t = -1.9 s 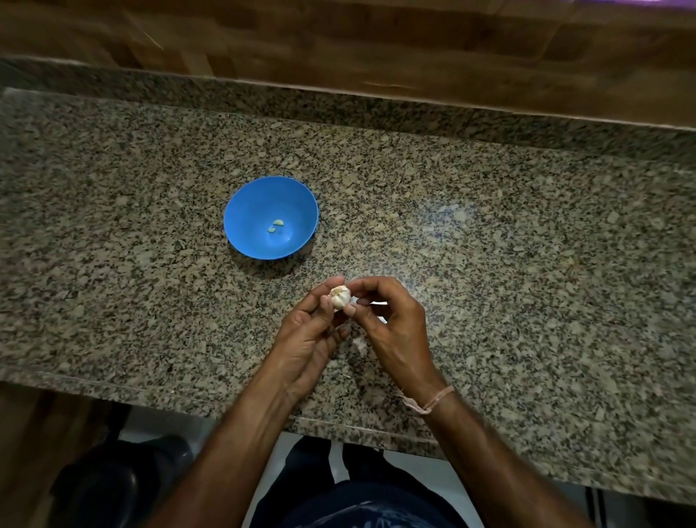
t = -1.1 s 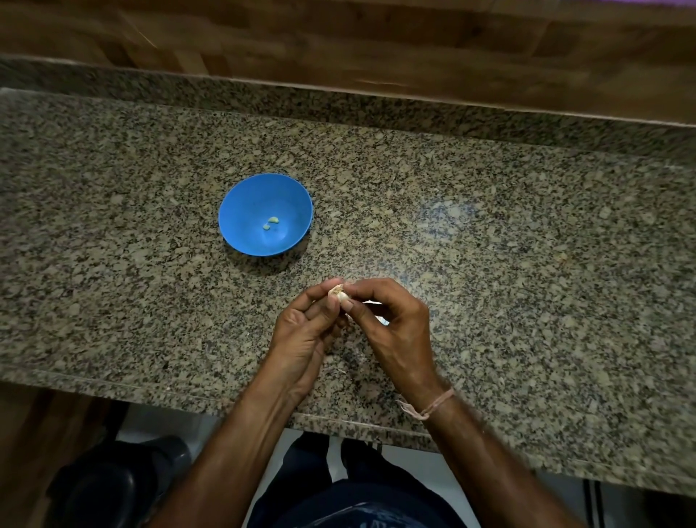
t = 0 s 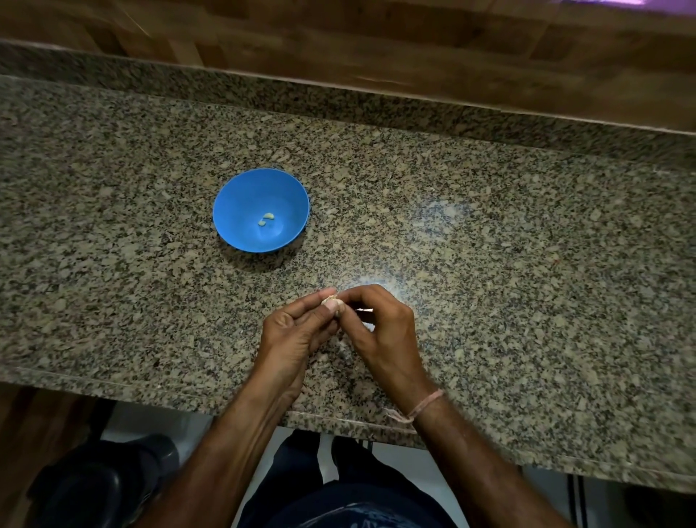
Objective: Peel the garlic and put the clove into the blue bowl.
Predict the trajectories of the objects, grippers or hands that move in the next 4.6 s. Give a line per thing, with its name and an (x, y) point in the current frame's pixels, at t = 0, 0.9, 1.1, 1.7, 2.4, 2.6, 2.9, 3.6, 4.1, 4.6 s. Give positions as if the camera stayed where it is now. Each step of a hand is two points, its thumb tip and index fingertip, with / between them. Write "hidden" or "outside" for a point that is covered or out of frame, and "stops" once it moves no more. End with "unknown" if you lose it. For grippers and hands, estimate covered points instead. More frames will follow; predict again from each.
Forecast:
garlic bulb: (333, 304) (310, 294) stops
left hand: (334, 305)/(334, 290) (326, 330)/(309, 307) (329, 340)/(315, 326) (333, 333)/(330, 326) (346, 325)/(347, 322) (347, 321)/(345, 317) (346, 320)/(346, 316) (340, 322)/(341, 319) (347, 324)/(343, 327) (347, 321)/(350, 319)
right hand: (339, 303)/(340, 300) (358, 327)/(353, 330) (361, 327)/(352, 328) (349, 328)/(346, 330) (355, 322)/(354, 321) (357, 318)/(356, 317) (359, 320)/(359, 319) (355, 322)/(354, 323) (355, 328)/(353, 325) (358, 330)/(357, 324)

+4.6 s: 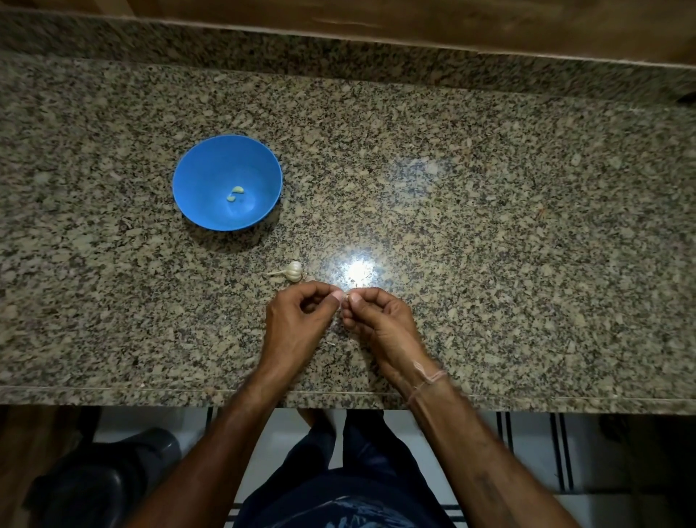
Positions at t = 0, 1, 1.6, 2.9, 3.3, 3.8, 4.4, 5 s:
garlic clove: (346, 296) (338, 299) (339, 302) (336, 297) (329, 295) (333, 294) (343, 288) (345, 294)
left hand: (337, 294)/(340, 291) (335, 296)/(334, 294) (336, 297)/(335, 301) (334, 295)/(332, 294) (324, 296)/(325, 296) (325, 294)/(328, 292) (325, 297)/(329, 299) (340, 293)/(339, 290)
right hand: (349, 302)/(348, 296) (343, 298)/(345, 292) (344, 301)/(343, 297) (342, 302)/(341, 293) (348, 297)/(339, 284) (338, 296)/(337, 289) (349, 295)/(349, 285) (349, 298)/(349, 290)

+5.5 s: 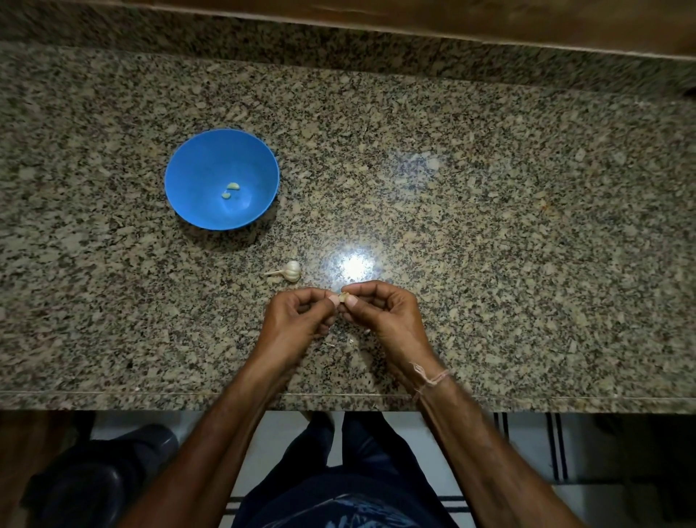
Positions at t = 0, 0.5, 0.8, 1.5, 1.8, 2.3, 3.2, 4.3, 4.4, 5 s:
left hand: (333, 298)/(339, 302) (328, 295)/(326, 295) (342, 293)/(339, 293) (336, 293)/(334, 296) (337, 295)/(337, 295) (330, 298)/(333, 299) (334, 297)/(335, 299) (342, 298)/(339, 295) (342, 298)/(338, 296) (341, 300)/(339, 306)

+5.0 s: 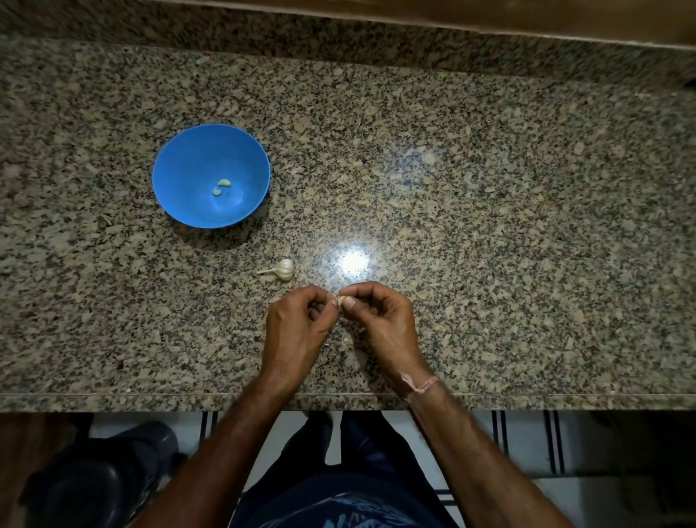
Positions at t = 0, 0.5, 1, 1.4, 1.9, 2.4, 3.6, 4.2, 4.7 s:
garlic clove: (341, 300) (344, 298) (343, 301) (341, 299) (339, 297) (339, 297) (347, 294) (342, 293) (320, 298)
left hand: (334, 298)/(332, 305) (342, 300)/(338, 296) (334, 296)/(337, 297) (338, 301)/(339, 297) (335, 296)/(337, 293) (335, 299)/(337, 296) (325, 290)/(331, 295) (338, 291)/(334, 293) (316, 300)/(314, 292)
right hand: (345, 303)/(344, 297) (345, 304)/(344, 293) (346, 306)/(344, 296) (340, 304)/(343, 294) (338, 302)/(344, 292) (339, 305)/(344, 295) (348, 295)/(347, 288) (346, 298)/(345, 291) (332, 304)/(328, 291)

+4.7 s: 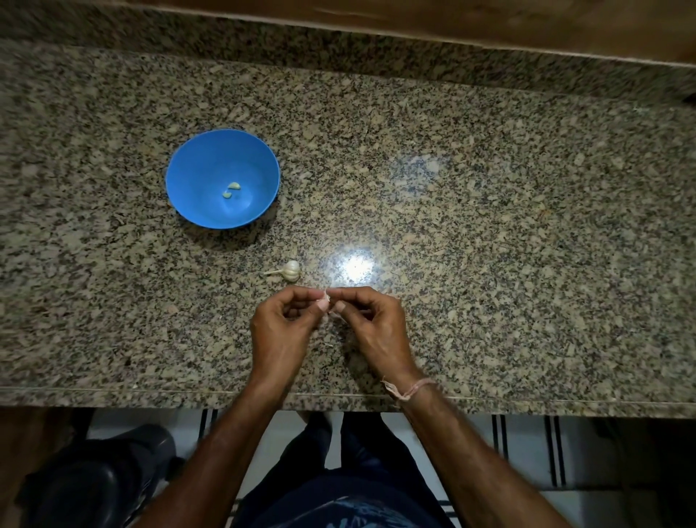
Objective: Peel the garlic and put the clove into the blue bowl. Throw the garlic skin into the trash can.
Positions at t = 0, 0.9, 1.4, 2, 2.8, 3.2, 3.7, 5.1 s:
garlic clove: (325, 299) (287, 295) (266, 292) (266, 292) (266, 292) (266, 292) (266, 292) hidden
garlic skin scraps: hidden (338, 307) (338, 307) (338, 307) (338, 307) (323, 321) (313, 347) hidden
left hand: (322, 301)/(320, 293) (339, 320)/(328, 293) (330, 295)/(337, 300) (308, 313)/(308, 315) (302, 324)/(302, 326) (299, 327)/(298, 330) (300, 339)/(298, 343) outside
right hand: (337, 305)/(334, 292) (373, 303)/(367, 277) (390, 292)/(387, 259) (331, 304)/(319, 269) (331, 315)/(327, 283) (324, 312)/(320, 312) (338, 324)/(332, 333) outside

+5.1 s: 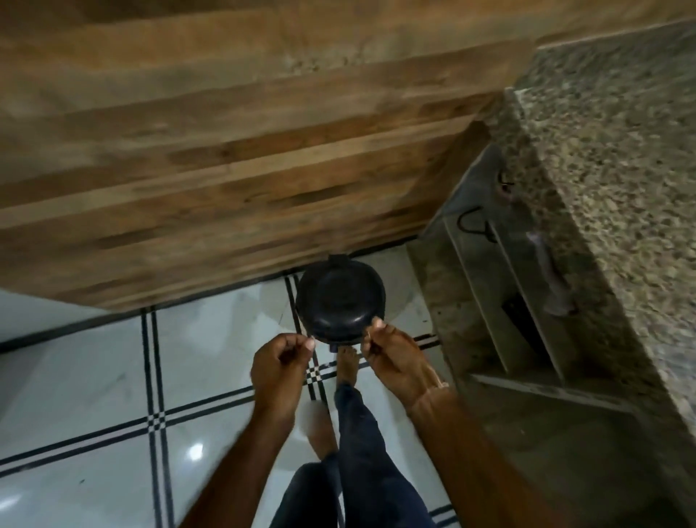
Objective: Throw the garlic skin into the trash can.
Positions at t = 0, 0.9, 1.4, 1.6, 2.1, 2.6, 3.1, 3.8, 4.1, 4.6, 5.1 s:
left hand: (312, 341)/(311, 345) (336, 311)/(334, 307) (347, 289)/(355, 297) (343, 285)/(339, 287) (484, 370)/(482, 334) outside outside outside outside outside outside
right hand: (368, 328)/(362, 328) (357, 306)/(347, 307) (354, 292)/(339, 297) (330, 335)/(337, 330) (528, 376)/(508, 351) outside outside outside outside outside outside

